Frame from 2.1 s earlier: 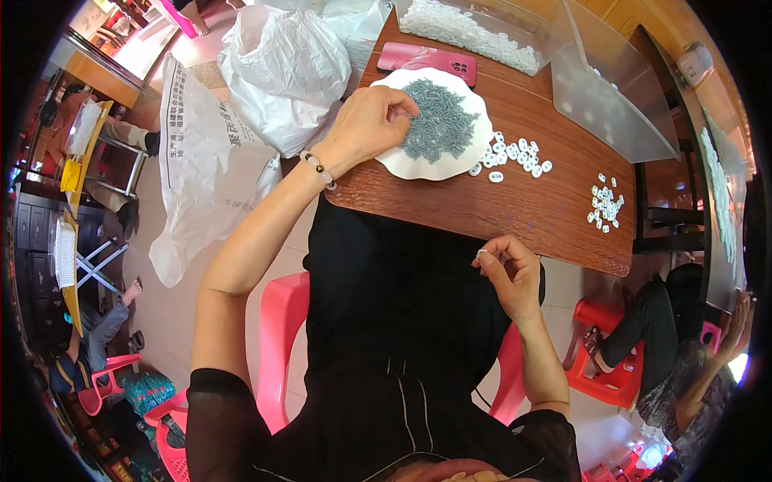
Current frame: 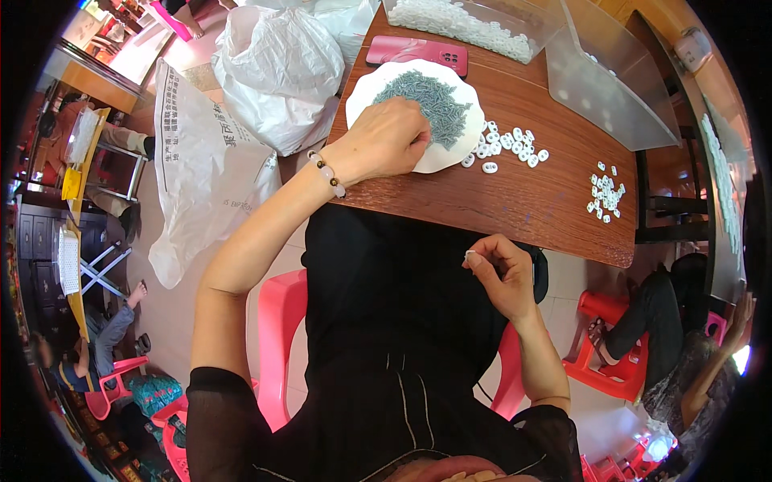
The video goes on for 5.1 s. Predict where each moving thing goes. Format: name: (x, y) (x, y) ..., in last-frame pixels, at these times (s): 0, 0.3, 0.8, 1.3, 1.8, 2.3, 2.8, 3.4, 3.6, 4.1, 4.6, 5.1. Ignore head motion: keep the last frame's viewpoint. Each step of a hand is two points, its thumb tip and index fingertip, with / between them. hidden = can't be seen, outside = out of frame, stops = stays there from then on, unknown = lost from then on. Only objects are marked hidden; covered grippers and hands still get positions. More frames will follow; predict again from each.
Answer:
small white plastic cord-lock insert: (469, 254) (470, 253) (488, 197) hidden hidden hidden hidden hidden hidden hidden hidden hidden
left hand: (419, 143)/(417, 140) (415, 133)/(411, 133) (410, 109)/(415, 117) (410, 111)/(418, 122) (419, 120)/(424, 132) (421, 127)/(425, 137) (420, 130)/(426, 120) (422, 138)/(424, 93) (422, 137)/(423, 91) (423, 133)/(415, 94) (419, 115)/(424, 113) (433, 135)/(439, 129)
right hand: (472, 258)/(473, 256) (473, 257)/(473, 255) (491, 201)/(492, 193) (437, 130)/(430, 115) (437, 136)/(434, 127) (437, 140)/(439, 133) (438, 138)/(441, 132) (433, 131)/(437, 133) (433, 132)/(437, 134) (439, 131)/(444, 135) (443, 127)/(447, 129) (459, 145)/(461, 145)

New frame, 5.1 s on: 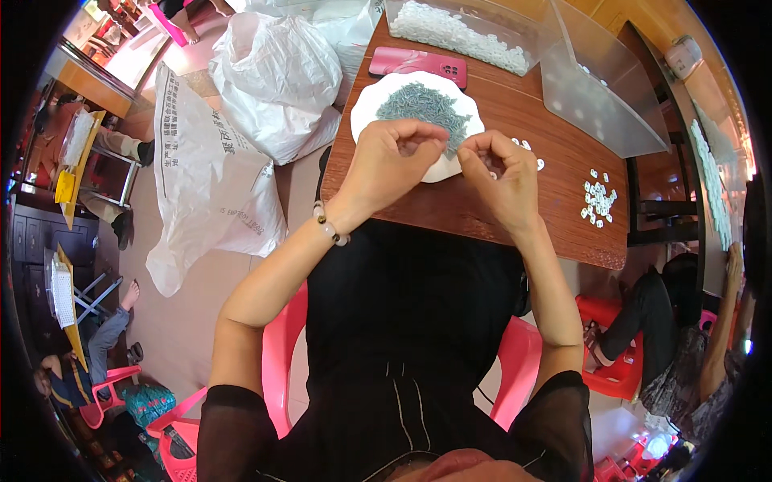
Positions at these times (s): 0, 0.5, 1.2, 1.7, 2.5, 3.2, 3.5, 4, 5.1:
small white plastic cord-lock insert: hidden hidden (479, 216) (473, 222) (469, 225) (466, 224) (467, 222) (468, 224) (543, 202)
tiny metal spring: hidden hidden (467, 217) (465, 218) hidden hidden hidden hidden (538, 194)
left hand: (437, 146)/(442, 140) (471, 221)/(470, 220) (461, 208)/(463, 212) (458, 210)/(460, 218) (460, 216)/(461, 219) (458, 219)/(459, 223) (456, 213)/(461, 221) (455, 213)/(459, 221) (484, 210)/(484, 205)
right hand: (462, 155)/(464, 156) (483, 230)/(487, 226) (481, 222)/(477, 212) (480, 224)/(472, 229) (473, 227)/(472, 235) (470, 228)/(466, 237) (472, 226)/(466, 234) (473, 227)/(468, 235) (547, 207)/(538, 212)

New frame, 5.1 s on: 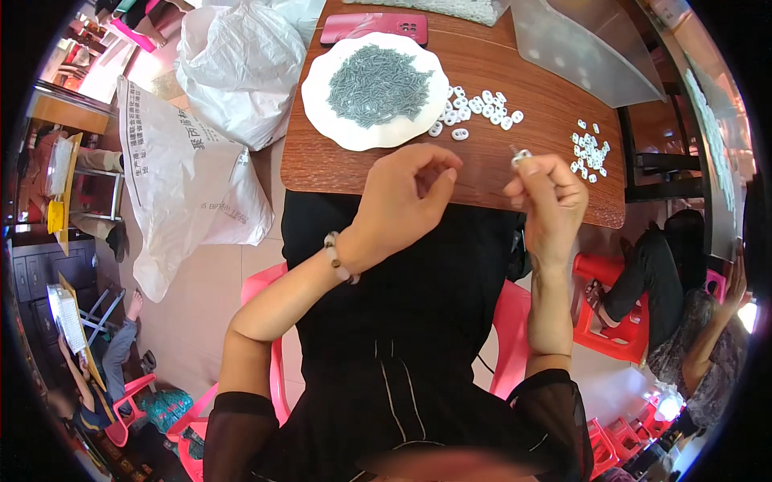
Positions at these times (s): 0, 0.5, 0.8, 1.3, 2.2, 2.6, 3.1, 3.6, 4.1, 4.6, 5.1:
small white plastic cord-lock insert: (521, 158) (573, 160) (575, 158) (565, 154) (552, 153) (546, 152) (496, 173) (477, 184) stops
tiny metal spring: (514, 148) (567, 149) (571, 147) (561, 144) (546, 143) (540, 142) (485, 165) (468, 181) stops
white oval two-hole cord-lock shell: hidden hidden hidden (498, 143) (495, 151) (499, 146) (465, 163) (457, 170) stops
left hand: (454, 172)/(454, 166) (511, 132)/(510, 114) (507, 133)/(505, 121) (497, 147)/(503, 136) (493, 156)/(494, 144) (501, 152)/(499, 140) (456, 159)/(465, 161) (446, 167)/(455, 162) (449, 171)/(456, 166) stops
right hand: (526, 163)/(516, 169) (579, 166)/(567, 168) (582, 165)/(568, 168) (573, 161)/(560, 162) unknown

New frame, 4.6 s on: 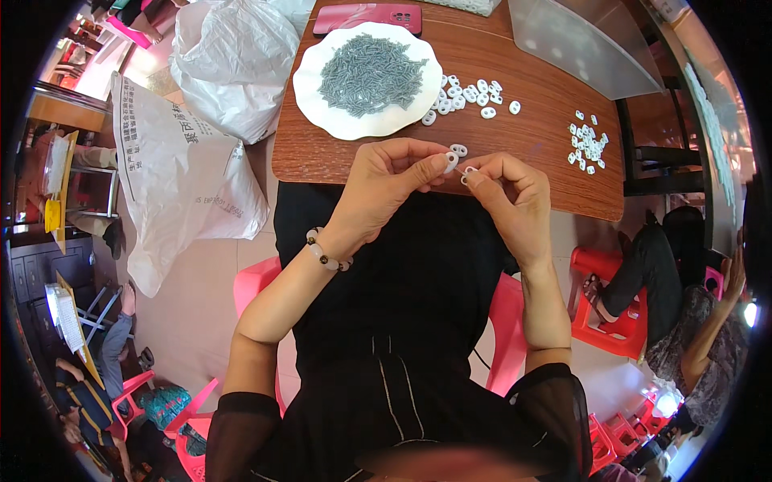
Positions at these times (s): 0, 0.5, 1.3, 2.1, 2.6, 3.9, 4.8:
small white plastic cord-lock insert: (468, 175) (468, 176) (466, 178) (457, 192) (462, 193) (476, 200) hidden
white oval two-hole cord-lock shell: (450, 161) (448, 163) (452, 166) (456, 181) (458, 184) (476, 190) (485, 190)
left hand: (443, 161)/(449, 156) (438, 161)/(447, 158) (444, 165)/(451, 160) (444, 177)/(452, 173) (446, 179)/(454, 185) (466, 190)/(473, 200) (473, 190)/(483, 200)
right hand: (472, 176)/(469, 178) (472, 176)/(469, 180) (470, 178)/(468, 182) (456, 198)/(458, 164) (453, 208)/(455, 167) (470, 219)/(454, 172) (481, 213)/(458, 171)

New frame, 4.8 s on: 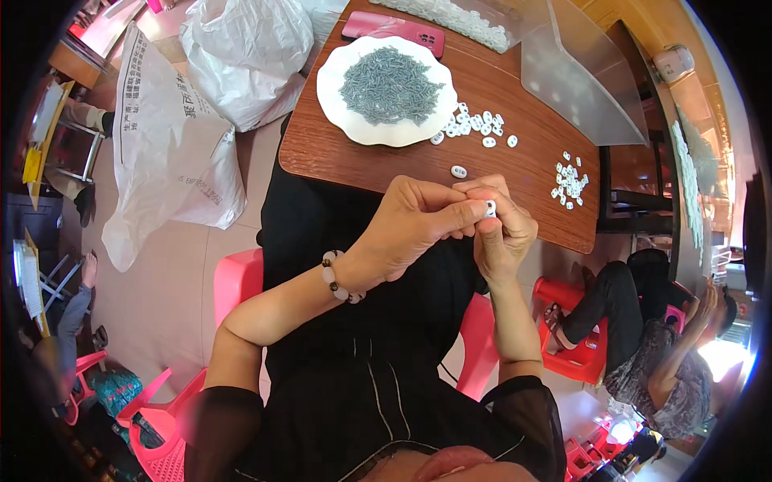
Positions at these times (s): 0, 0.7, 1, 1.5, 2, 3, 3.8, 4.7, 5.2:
white oval two-hole cord-lock shell: (490, 208) (488, 212) (482, 199) (477, 194) (479, 194) (526, 153) hidden hidden hidden
left hand: (481, 207)/(485, 218) (472, 210)/(478, 225) (472, 194)/(476, 218) (468, 186)/(473, 209) (471, 194)/(475, 209) (464, 185)/(478, 196) (474, 208)/(486, 222) (465, 217)/(461, 224) (454, 244)/(449, 234)
right hand: (486, 228)/(465, 189) (477, 224)/(466, 194) (478, 212)/(461, 182) (478, 208)/(459, 170) (475, 209)/(458, 184) (525, 154)/(519, 137) (611, 83)/(617, 80) (469, 177)/(474, 165) (416, 281)/(393, 264)

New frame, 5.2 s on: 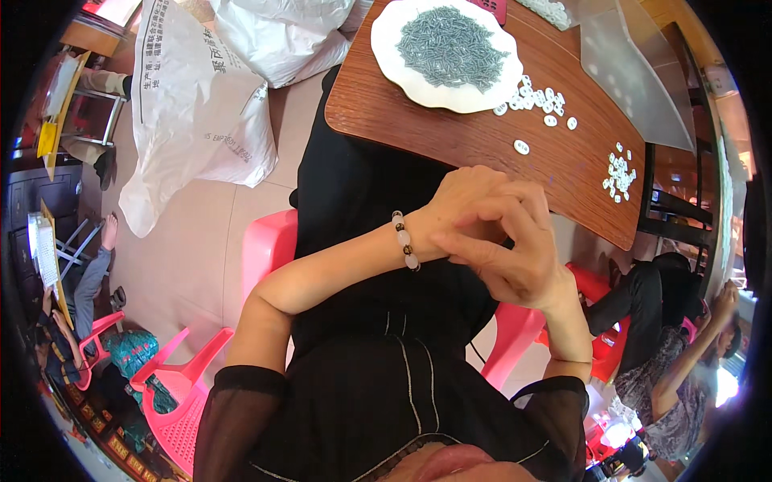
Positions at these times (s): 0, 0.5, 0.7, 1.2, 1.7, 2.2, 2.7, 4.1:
white oval two-hole cord-lock shell: (521, 147) (521, 147) (521, 147) (521, 147) (522, 154) (507, 171) (493, 167) hidden
left hand: (509, 225)/(504, 214) (507, 215)/(490, 217) (500, 230)/(485, 228) outside/(437, 458) (460, 180)/(471, 179) (498, 156)/(499, 169) (484, 159)/(485, 154) (462, 123)/(471, 121)
right hand: (470, 262)/(451, 244) (525, 226)/(524, 214) (554, 184)/(553, 169) (539, 163)/(539, 143) (525, 162)/(525, 148) (509, 177)/(508, 159) (498, 175)/(493, 152) (480, 87)/(485, 83)

